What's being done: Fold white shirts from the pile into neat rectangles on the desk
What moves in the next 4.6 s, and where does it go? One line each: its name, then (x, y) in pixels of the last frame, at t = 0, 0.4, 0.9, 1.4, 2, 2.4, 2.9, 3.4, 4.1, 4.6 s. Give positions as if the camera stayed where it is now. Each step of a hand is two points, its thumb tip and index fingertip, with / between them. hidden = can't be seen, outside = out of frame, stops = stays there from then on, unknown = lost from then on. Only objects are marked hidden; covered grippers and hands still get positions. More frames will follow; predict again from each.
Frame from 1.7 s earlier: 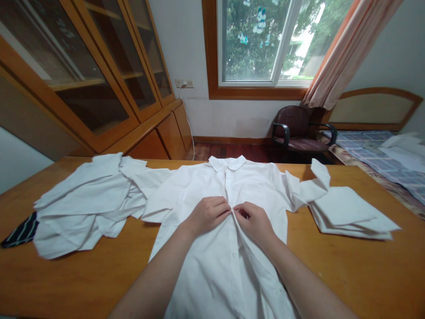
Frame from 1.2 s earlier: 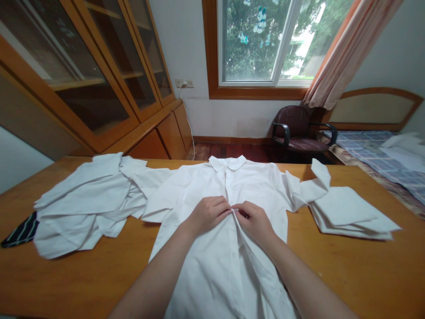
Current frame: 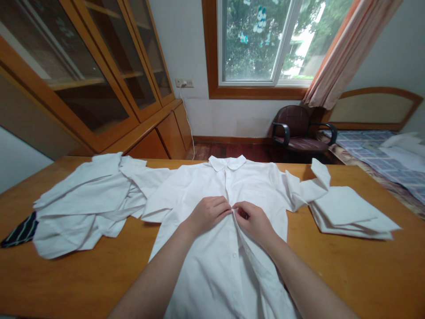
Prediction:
right hand: (236, 214)/(232, 212) (236, 215)/(233, 214) (235, 215)/(233, 214) (235, 213)/(232, 213) (236, 215)/(233, 213) (235, 213)/(231, 211) (235, 212)/(232, 213) (235, 214)/(233, 213) (236, 212)/(233, 213) (243, 205)/(239, 205)

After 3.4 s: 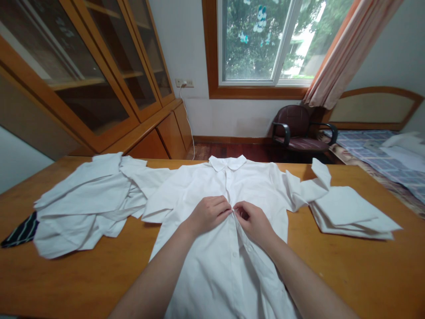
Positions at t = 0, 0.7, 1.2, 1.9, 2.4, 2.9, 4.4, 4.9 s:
white button-up shirt: (226, 233) (227, 234) (227, 233) (225, 236) (224, 241) (226, 235) (227, 224) (226, 225)
left hand: (230, 211)/(229, 213) (230, 211)/(229, 213) (229, 209)/(229, 210) (222, 205)/(226, 200) (205, 230)/(206, 212) (207, 225)/(207, 207) unknown
right hand: (235, 214)/(233, 213) (237, 212)/(233, 213) (243, 205)/(240, 205) (243, 206)/(240, 206) (251, 228)/(246, 212) (251, 221)/(248, 205) (252, 217)/(254, 222) (254, 226)/(251, 226)

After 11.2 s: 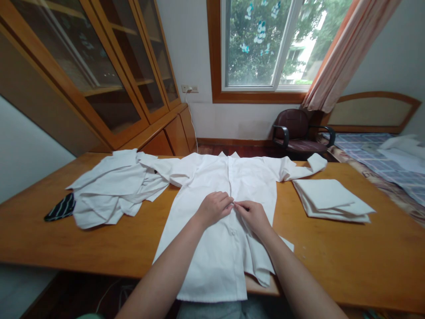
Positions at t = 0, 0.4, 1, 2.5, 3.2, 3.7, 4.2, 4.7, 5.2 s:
right hand: (236, 205)/(231, 206) (236, 204)/(232, 208) (243, 200)/(238, 203) (237, 205)/(233, 207) stops

